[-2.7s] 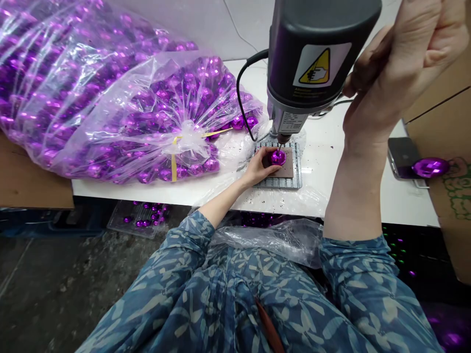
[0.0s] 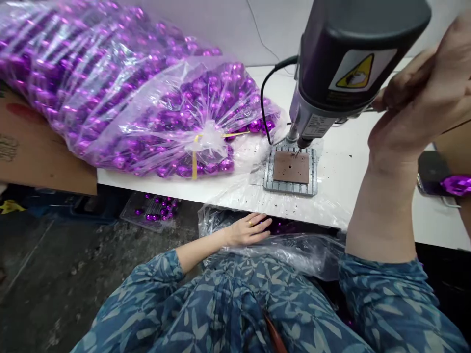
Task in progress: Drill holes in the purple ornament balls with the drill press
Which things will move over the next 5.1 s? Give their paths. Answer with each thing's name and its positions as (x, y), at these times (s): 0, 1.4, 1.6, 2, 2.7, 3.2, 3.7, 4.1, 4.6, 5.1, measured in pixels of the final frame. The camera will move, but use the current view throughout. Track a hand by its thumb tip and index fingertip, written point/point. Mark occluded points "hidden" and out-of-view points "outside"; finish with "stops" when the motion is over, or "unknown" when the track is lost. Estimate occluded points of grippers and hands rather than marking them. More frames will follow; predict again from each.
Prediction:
drill press feed lever: (384, 100) (381, 98) (383, 98) (384, 100) (385, 102) (379, 109) (366, 118) (362, 121) (358, 124) (382, 101)
purple ornament ball: (255, 126) (259, 153) (268, 159) (286, 156) (295, 162) stops
left hand: (262, 235)/(265, 238) (254, 146)/(253, 147) (269, 154)/(264, 152) (288, 159)/(281, 150) (300, 173)/(294, 157) stops
right hand: outside/(418, 71) outside/(414, 81) outside/(423, 79) outside/(421, 80) outside/(446, 79) outside/(418, 102) (432, 104)/(411, 139) (400, 127)/(370, 132) (384, 142)/(361, 151) outside/(435, 87)

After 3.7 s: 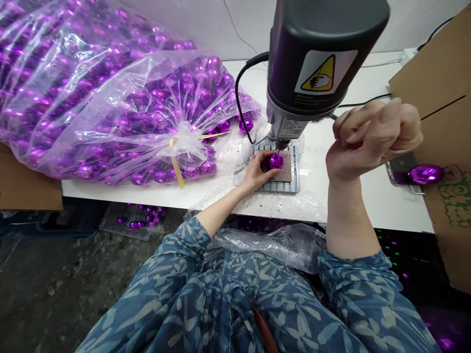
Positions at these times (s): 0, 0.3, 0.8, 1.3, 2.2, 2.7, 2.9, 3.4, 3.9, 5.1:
drill press feed lever: (336, 119) (333, 120) (332, 122) (348, 102) (353, 91) (352, 94) stops
purple ornament ball: (246, 125) (246, 125) (246, 125) (246, 125) (246, 125) (237, 121) (224, 138) (253, 159) (270, 155) (269, 156)
left hand: (283, 170)/(273, 156) (283, 170)/(274, 156) (285, 171)/(274, 156) (282, 169)/(274, 155) (228, 160)/(237, 162) (243, 119)/(242, 113) (221, 126)/(226, 130) (255, 156)/(255, 152) (273, 162)/(269, 147) (272, 161)/(269, 147)
right hand: (393, 107)/(379, 138) (367, 128)/(342, 131) (354, 142)/(336, 149) outside/(398, 86) outside/(389, 65) unknown

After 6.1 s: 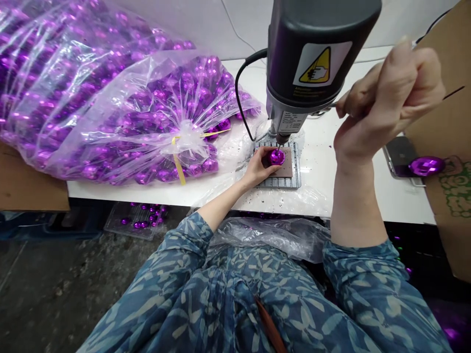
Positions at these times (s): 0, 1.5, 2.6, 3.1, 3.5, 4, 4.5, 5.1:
drill press feed lever: (339, 105) (332, 111) hidden hidden hidden (346, 89) (348, 89) (350, 90)
purple ornament ball: hidden hidden hidden (231, 125) (232, 142) (238, 148) (265, 152) (273, 151)
left hand: (281, 167)/(275, 150) (283, 167)/(275, 150) (232, 137)/(238, 136) (237, 132)/(232, 118) (224, 133)/(231, 134) (235, 140)/(239, 145) (268, 153)/(264, 144) (275, 159)/(274, 145)
right hand: (407, 47)/(372, 99) (369, 104)/(352, 136) unknown

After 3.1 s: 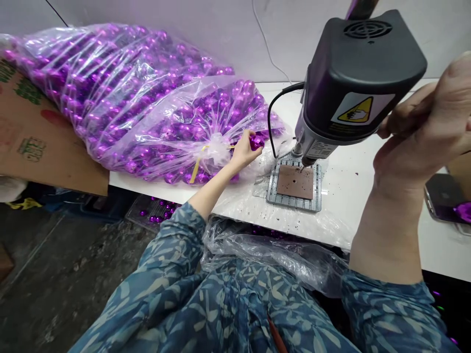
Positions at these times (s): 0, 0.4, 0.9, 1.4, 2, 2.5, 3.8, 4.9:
drill press feed lever: hidden hidden (383, 131) (385, 131) (387, 132) (386, 132) (361, 149) (385, 128)
purple ornament ball: (256, 141) (255, 158) (261, 164) (286, 171) (294, 171) (296, 178) (296, 177) hidden
left hand: (260, 149)/(258, 135) (249, 149)/(255, 150) (259, 157)/(262, 162) (289, 173)/(286, 163) (296, 179)/(296, 166) (303, 189)/(300, 172) (303, 188)/(298, 170) (264, 223)/(270, 218)

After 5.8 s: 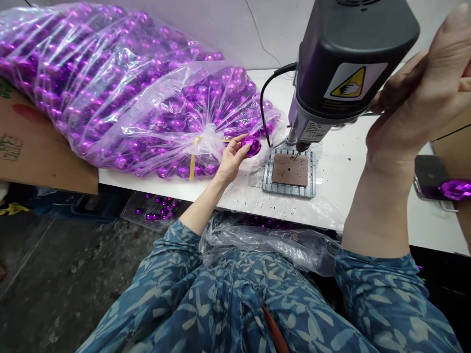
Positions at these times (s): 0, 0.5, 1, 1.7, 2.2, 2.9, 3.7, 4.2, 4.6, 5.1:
drill press feed lever: (377, 104) (379, 106) (379, 106) (381, 103) (382, 102) (359, 124) (354, 129) (365, 120) (381, 97) (382, 97)
purple ornament ball: (251, 146) (278, 159) (284, 157) (289, 161) (292, 165) (291, 166) (291, 166) (291, 166) (283, 174) hidden
left hand: (251, 144)/(250, 135) (277, 152)/(280, 147) (287, 156)/(281, 151) (293, 169)/(288, 155) (295, 174)/(292, 158) (295, 175)/(292, 159) (296, 175)/(292, 158) (296, 175)/(292, 159) (287, 185)/(287, 170) (260, 217)/(268, 219)
right hand: (466, 10)/(418, 78) outside/(416, 76) outside/(431, 77) (468, 14)/(437, 70) (463, 14)/(428, 71) (417, 101)/(392, 139) (380, 146)/(363, 156) (434, 66)/(398, 126) outside/(430, 61) outside/(436, 61)

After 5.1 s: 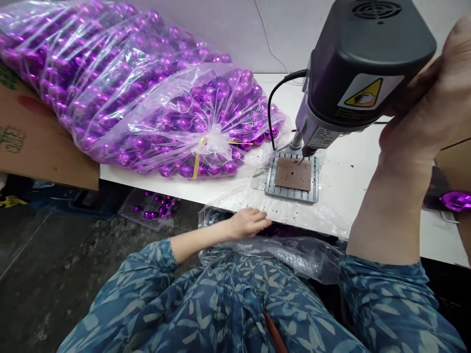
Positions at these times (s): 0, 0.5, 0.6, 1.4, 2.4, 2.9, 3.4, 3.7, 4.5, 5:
drill press feed lever: (393, 108) (398, 102) (399, 103) (395, 108) (394, 110) (394, 110) (379, 127) (371, 133) (362, 138) (368, 134)
purple ornament ball: hidden (259, 131) (258, 131) (279, 162) (294, 169) stops
left hand: (261, 220)/(269, 222) (259, 141)/(263, 134) (260, 140)/(262, 131) (279, 162)/(277, 156) (296, 177)/(292, 162) (299, 179)/(296, 162) stops
right hand: outside/(449, 75) outside/(445, 82) outside/(445, 81) outside/(454, 75) outside/(453, 73) outside/(448, 80) (465, 88)/(402, 133) (429, 120)/(392, 155) (385, 158)/(373, 168) (423, 126)/(386, 156)

